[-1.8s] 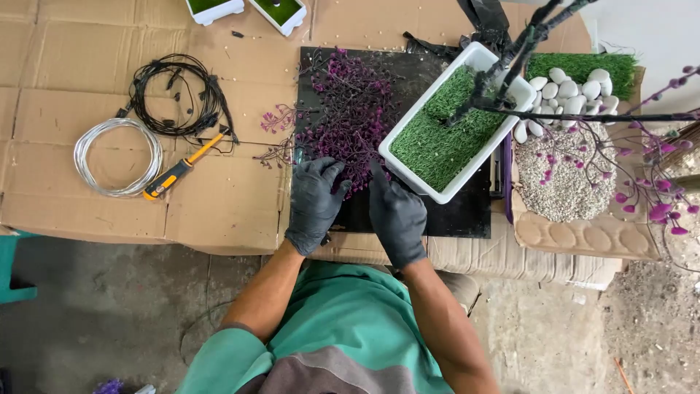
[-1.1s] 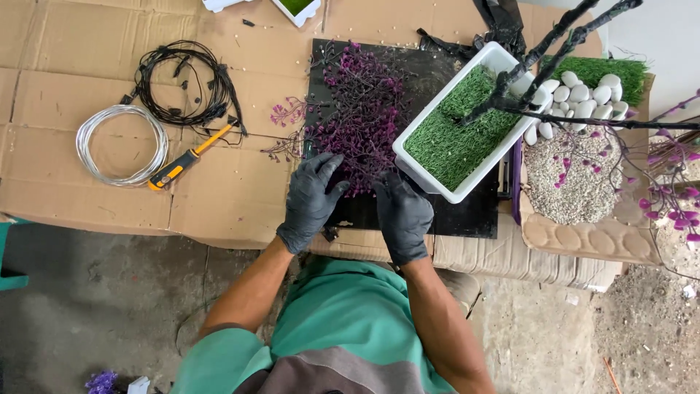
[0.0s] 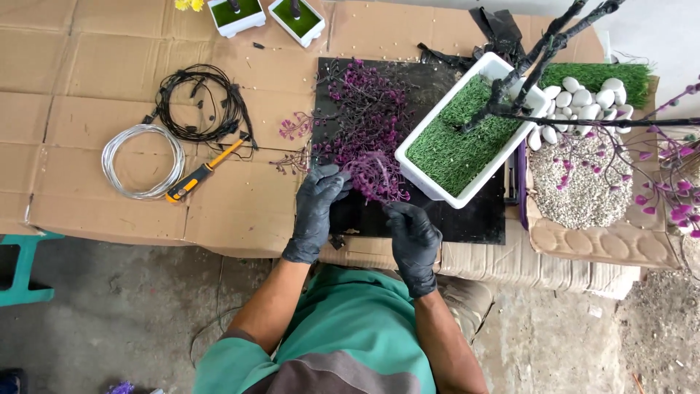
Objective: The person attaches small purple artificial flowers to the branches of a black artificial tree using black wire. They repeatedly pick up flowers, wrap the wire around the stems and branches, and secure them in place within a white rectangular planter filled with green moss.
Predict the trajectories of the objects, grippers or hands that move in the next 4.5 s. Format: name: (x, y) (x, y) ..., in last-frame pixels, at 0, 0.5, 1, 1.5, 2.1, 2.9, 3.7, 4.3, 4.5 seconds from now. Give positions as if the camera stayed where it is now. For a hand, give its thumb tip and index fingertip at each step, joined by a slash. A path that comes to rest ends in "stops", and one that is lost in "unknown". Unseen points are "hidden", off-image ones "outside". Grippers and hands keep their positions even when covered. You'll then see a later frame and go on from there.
purple artificial flower sprig: (370, 175) (373, 189) (350, 163) (354, 162) (360, 154) (345, 132) (373, 153) (411, 137) (388, 150)
left hand: (341, 179)/(336, 167) (364, 186)/(359, 178) (347, 166)/(344, 161) (343, 164)/(335, 154) (362, 169)/(360, 169) (343, 135)/(333, 123) (373, 170)/(350, 147) (404, 184)/(405, 170) (399, 187)/(401, 178)
right hand: (392, 208)/(393, 206) (384, 215)/(383, 212) (400, 202)/(398, 202) (395, 202)/(396, 200) (384, 194)/(391, 200) (389, 183)/(397, 180) (398, 188)/(408, 184) (415, 185)/(414, 192) (421, 187)/(419, 196)

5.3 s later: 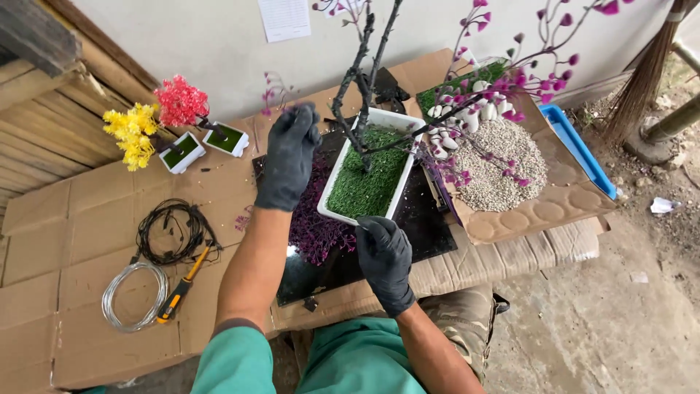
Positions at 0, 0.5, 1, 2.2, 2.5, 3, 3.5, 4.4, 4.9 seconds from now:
purple artificial flower sprig: (276, 94) (309, 45) (309, 27) (323, 22) (318, 23) (320, 25) (323, 24) (336, 26) (341, 28)
left hand: (305, 109)/(314, 107) (339, 71)/(342, 59) (337, 62)/(341, 57) (347, 64)/(344, 57) (346, 68)/(343, 58) (344, 79)/(342, 68) (341, 82)/(331, 66) (352, 79)/(345, 62) (356, 73)/(360, 62)

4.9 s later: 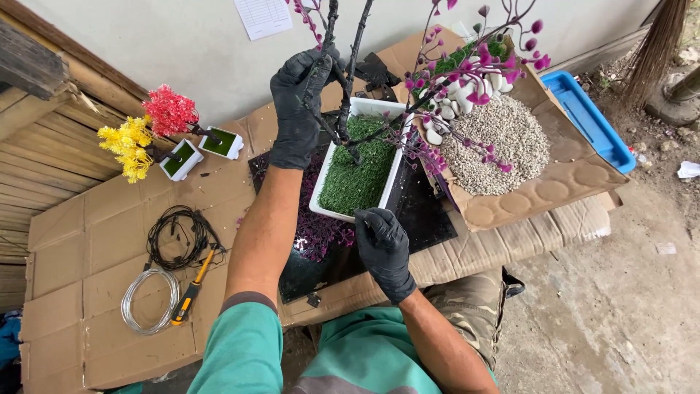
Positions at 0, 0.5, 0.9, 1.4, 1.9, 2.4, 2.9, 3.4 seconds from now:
purple artificial flower sprig: (306, 16) (307, 20) (302, 22) (302, 24) (304, 27) (306, 26) (305, 27) (314, 34)
left hand: (328, 62)/(331, 50) (326, 64)/(327, 49) (328, 70)/(327, 50) (321, 64)/(324, 48) (322, 68)/(322, 51) (320, 64)/(318, 52) (276, 34)/(295, 12) (304, 38)/(300, 23)

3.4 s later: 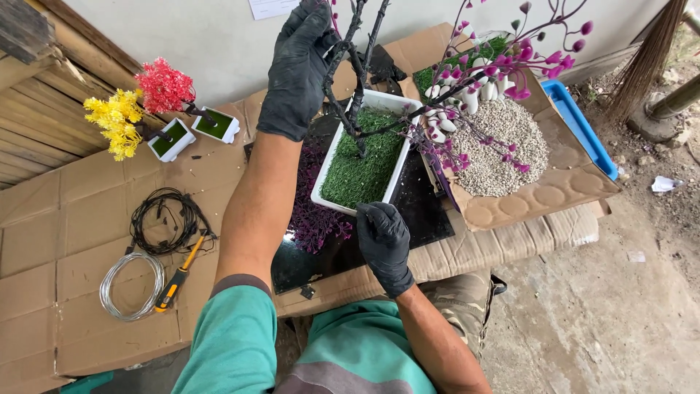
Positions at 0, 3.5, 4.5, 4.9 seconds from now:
purple artificial flower sprig: (332, 16) (325, 13) outside outside
left hand: (322, 18)/(319, 2) (299, 4)/outside (339, 16)/(352, 6) (337, 8)/(352, 1)
right hand: (360, 211)/(360, 209) (339, 210)/(343, 193) outside outside

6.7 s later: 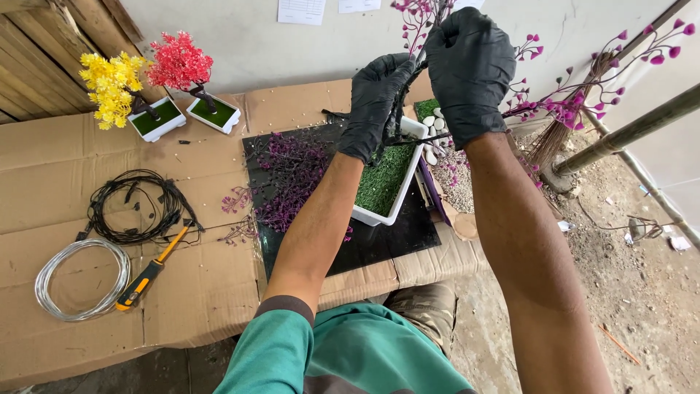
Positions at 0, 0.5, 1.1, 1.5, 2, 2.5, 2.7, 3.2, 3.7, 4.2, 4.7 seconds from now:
left hand: (415, 64)/(413, 56) (412, 70)/(409, 61) (412, 69)/(409, 55) (411, 70)/(408, 55) (411, 62)/(408, 53) (414, 63)/(412, 51) (413, 64)/(412, 52) (416, 66)/(415, 51) (410, 69)/(409, 56) (375, 89)/(374, 90) (339, 156)/(341, 141)
right hand: (437, 29)/(437, 35) (431, 30)/(437, 36) (438, 26)/(440, 33) (437, 26)/(436, 36) (443, 24)/(444, 43) (443, 25)/(448, 47) (442, 23)/(446, 49) (433, 30)/(449, 39) (427, 53)/(476, 22) (395, 238)/(394, 236) (397, 242)/(400, 233)

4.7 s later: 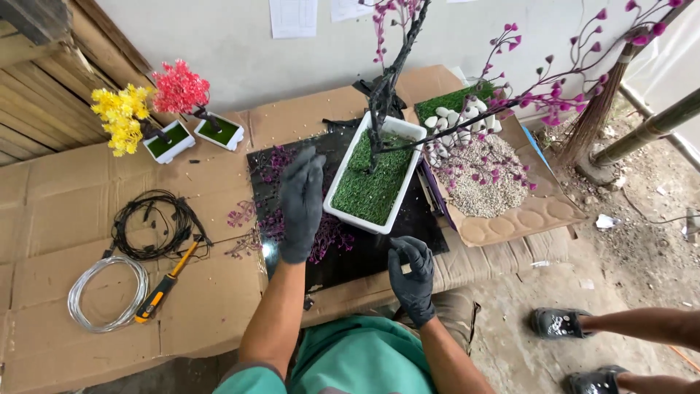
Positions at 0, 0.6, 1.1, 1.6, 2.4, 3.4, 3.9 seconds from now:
left hand: (318, 168)/(318, 152) (333, 199)/(332, 190) (334, 201)/(332, 191) (324, 207)/(322, 194) (314, 250)/(309, 241) (304, 231)/(299, 227) (300, 232)/(299, 223)
right hand: (391, 250)/(392, 241) (402, 250)/(401, 243) (405, 250)/(404, 243) (390, 246)/(388, 243) (335, 227)/(333, 223) (343, 237)/(342, 239) (352, 236)/(355, 240)

